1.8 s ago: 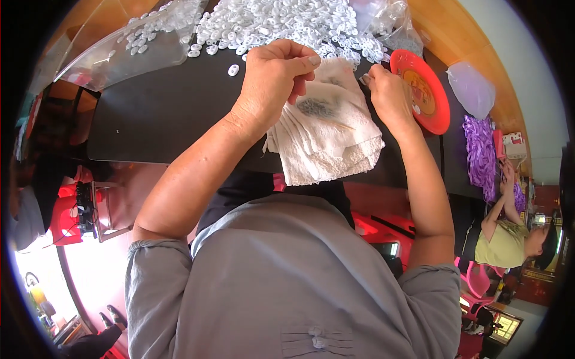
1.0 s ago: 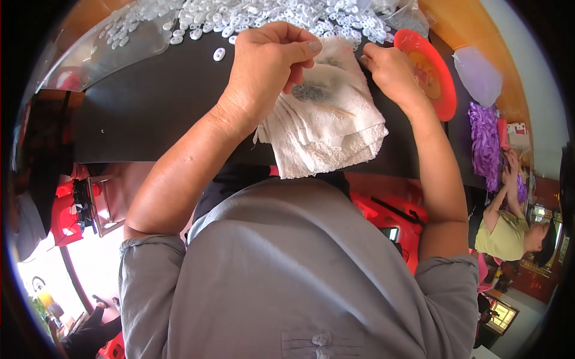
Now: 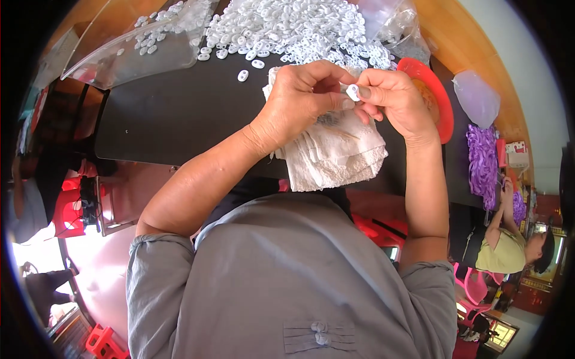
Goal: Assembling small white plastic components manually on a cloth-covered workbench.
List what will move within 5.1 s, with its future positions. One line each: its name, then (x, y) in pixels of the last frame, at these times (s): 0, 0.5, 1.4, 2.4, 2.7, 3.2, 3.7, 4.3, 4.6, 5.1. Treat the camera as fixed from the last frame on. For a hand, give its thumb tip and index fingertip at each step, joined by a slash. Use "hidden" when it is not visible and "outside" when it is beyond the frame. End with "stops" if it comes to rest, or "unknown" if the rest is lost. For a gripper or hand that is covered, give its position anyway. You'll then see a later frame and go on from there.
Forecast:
small white oval plastic piece: (353, 92) (344, 93) (341, 94) hidden hidden hidden hidden hidden hidden hidden
left hand: (346, 104)/(350, 87) (349, 107)/(346, 92) (344, 104)/(342, 95) (357, 92)/(351, 79) (356, 102)/(345, 85) (273, 193)/(266, 180) (225, 149)/(223, 152) (233, 190)/(231, 187) (229, 122)/(224, 121) (223, 55)/(220, 51)
right hand: (360, 88)/(362, 101) (350, 89)/(343, 95) (348, 91)/(340, 99) (358, 66)/(348, 71) (358, 71)/(348, 72) (348, 71)/(343, 80) (349, 71)/(345, 74) (359, 70)/(352, 79) (347, 78)/(344, 86) (343, 84)/(342, 93)

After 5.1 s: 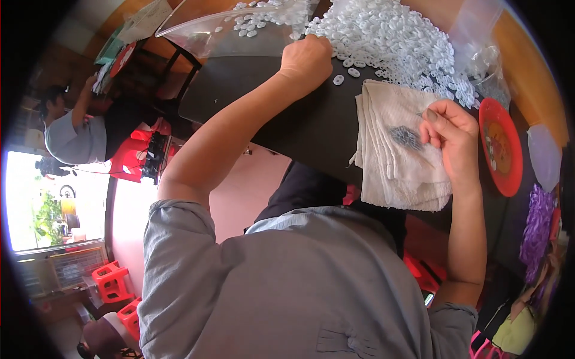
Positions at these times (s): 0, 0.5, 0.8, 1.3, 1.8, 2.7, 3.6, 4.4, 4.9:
small white oval plastic piece: hidden (329, 64) (328, 62) (376, 78) (411, 92) hidden hidden hidden hidden
left hand: (320, 56)/(318, 52) (327, 67)/(327, 59) (326, 67)/(327, 59) (375, 87)/(377, 73) (406, 100)/(406, 86) (403, 91)/(400, 93) (394, 104)/(389, 104) (394, 107)/(389, 101) (394, 104)/(391, 99)
right hand: (430, 110)/(427, 119) (426, 111)/(424, 117) (424, 111)/(423, 117) (429, 99)/(427, 100) (417, 91)/(415, 94) (415, 93)/(409, 95) (437, 110)/(438, 109) (439, 109)/(437, 104) (433, 128)/(431, 123)

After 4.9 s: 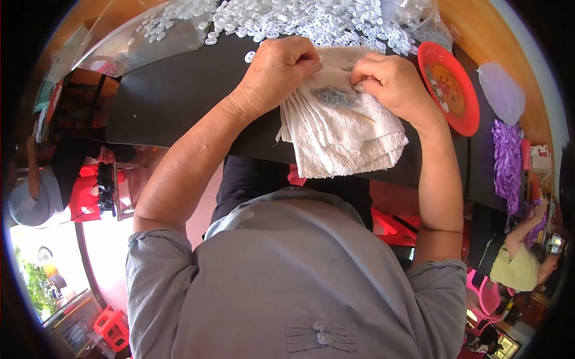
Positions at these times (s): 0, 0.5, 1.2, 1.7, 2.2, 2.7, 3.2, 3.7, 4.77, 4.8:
small white oval plastic piece: hidden hidden hidden hidden hidden (363, 30) (359, 33) (352, 36) stops
left hand: (316, 66)/(313, 62) (319, 66)/(313, 63) (322, 1)/(332, 7) (321, 10)/(330, 17) (329, 19)/(337, 25) (355, 28)/(357, 33) (351, 24)/(355, 34) (348, 30)/(348, 37) (343, 32)/(345, 35) (343, 32)/(344, 35)
right hand: (366, 81)/(362, 76) (364, 81)/(362, 79) (329, 45)/(323, 40) (325, 50)/(323, 48) (332, 58)/(330, 54) (371, 21)/(366, 19) (370, 20)/(365, 20) (357, 27)/(354, 28) (356, 32)/(353, 36) (356, 32)/(352, 36)

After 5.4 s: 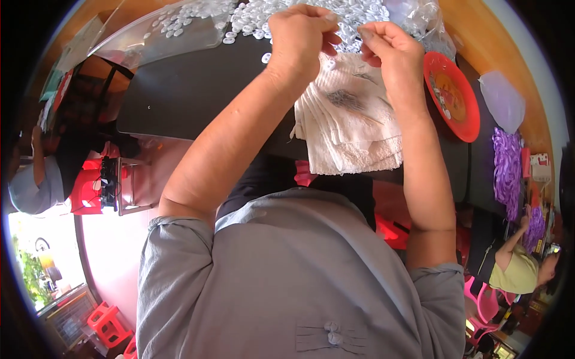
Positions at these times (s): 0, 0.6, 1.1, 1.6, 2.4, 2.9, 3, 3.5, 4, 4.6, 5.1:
small white oval plastic piece: (330, 64) hidden hidden hidden hidden hidden hidden (358, 31) (350, 28) (345, 32) (360, 40)
left hand: (331, 18)/(331, 20) (315, 25)/(316, 28) (325, 34)/(325, 37) (334, 36)/(337, 40) (345, 41)/(344, 48) (339, 42)/(338, 50) (336, 42)/(335, 50) (339, 37)/(338, 44) (340, 36)/(340, 43) (339, 36)/(340, 43) (367, 51)/(361, 39)
right hand: (364, 33)/(358, 33) (335, 62)/(334, 59) (347, 64)/(349, 62) (365, 36)/(359, 39) (362, 42)/(362, 39) (352, 43)/(349, 45) (347, 40)/(344, 43) (367, 32)/(358, 23) (362, 33)/(354, 22) (355, 35)/(346, 26) (370, 35)/(358, 42)

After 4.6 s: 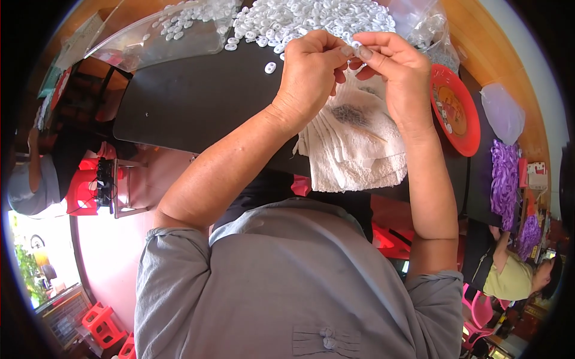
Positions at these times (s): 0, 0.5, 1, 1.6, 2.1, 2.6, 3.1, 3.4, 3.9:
small white oval plastic piece: (356, 46) (370, 57) (366, 65) (355, 58) hidden hidden hidden hidden hidden
small white oval plastic shell: (270, 67) (270, 67) (270, 67) (270, 67) (270, 67) (274, 73) (307, 78) (339, 84) (339, 84)
left hand: (348, 49)/(349, 56) (377, 67)/(372, 54) (381, 77)/(369, 60) (369, 66)/(357, 55) outside (270, 78)/(262, 70) (316, 75)/(310, 72) (322, 55)/(320, 49) (327, 57)/(324, 54)
right hand: (364, 49)/(356, 39) (381, 51)/(367, 56) (376, 57)/(364, 68) (370, 55)/(358, 65) (369, 55)/(367, 59) (373, 86)/(372, 82) (374, 87)/(373, 83) (363, 84)/(365, 84) (364, 84)/(360, 84)

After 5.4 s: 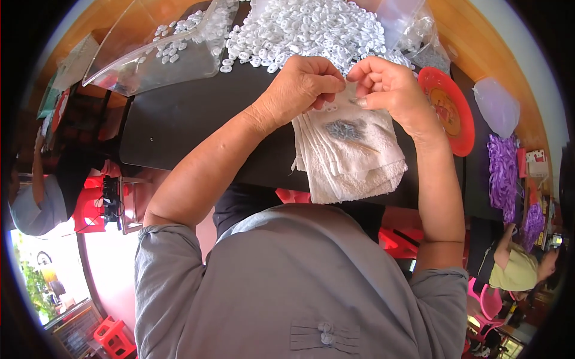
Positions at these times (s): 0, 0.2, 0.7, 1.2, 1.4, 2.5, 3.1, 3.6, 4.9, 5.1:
left hand: (342, 84)/(340, 88) (345, 85)/(341, 91) (339, 76)/(339, 84) (328, 109)/(327, 103) (336, 96)/(334, 94) (342, 76)/(341, 80) (337, 76)/(336, 79) (341, 75)/(338, 79) (315, 49)/(313, 54) (316, 50)/(314, 55)
right hand: (363, 96)/(354, 81) (362, 87)/(357, 82) (351, 84)/(351, 81) (358, 89)/(357, 87) (358, 89)/(357, 87) (360, 85)/(362, 82) (349, 80)/(349, 81) (355, 79)/(352, 79) (320, 105)/(314, 104) (319, 108)/(315, 106)

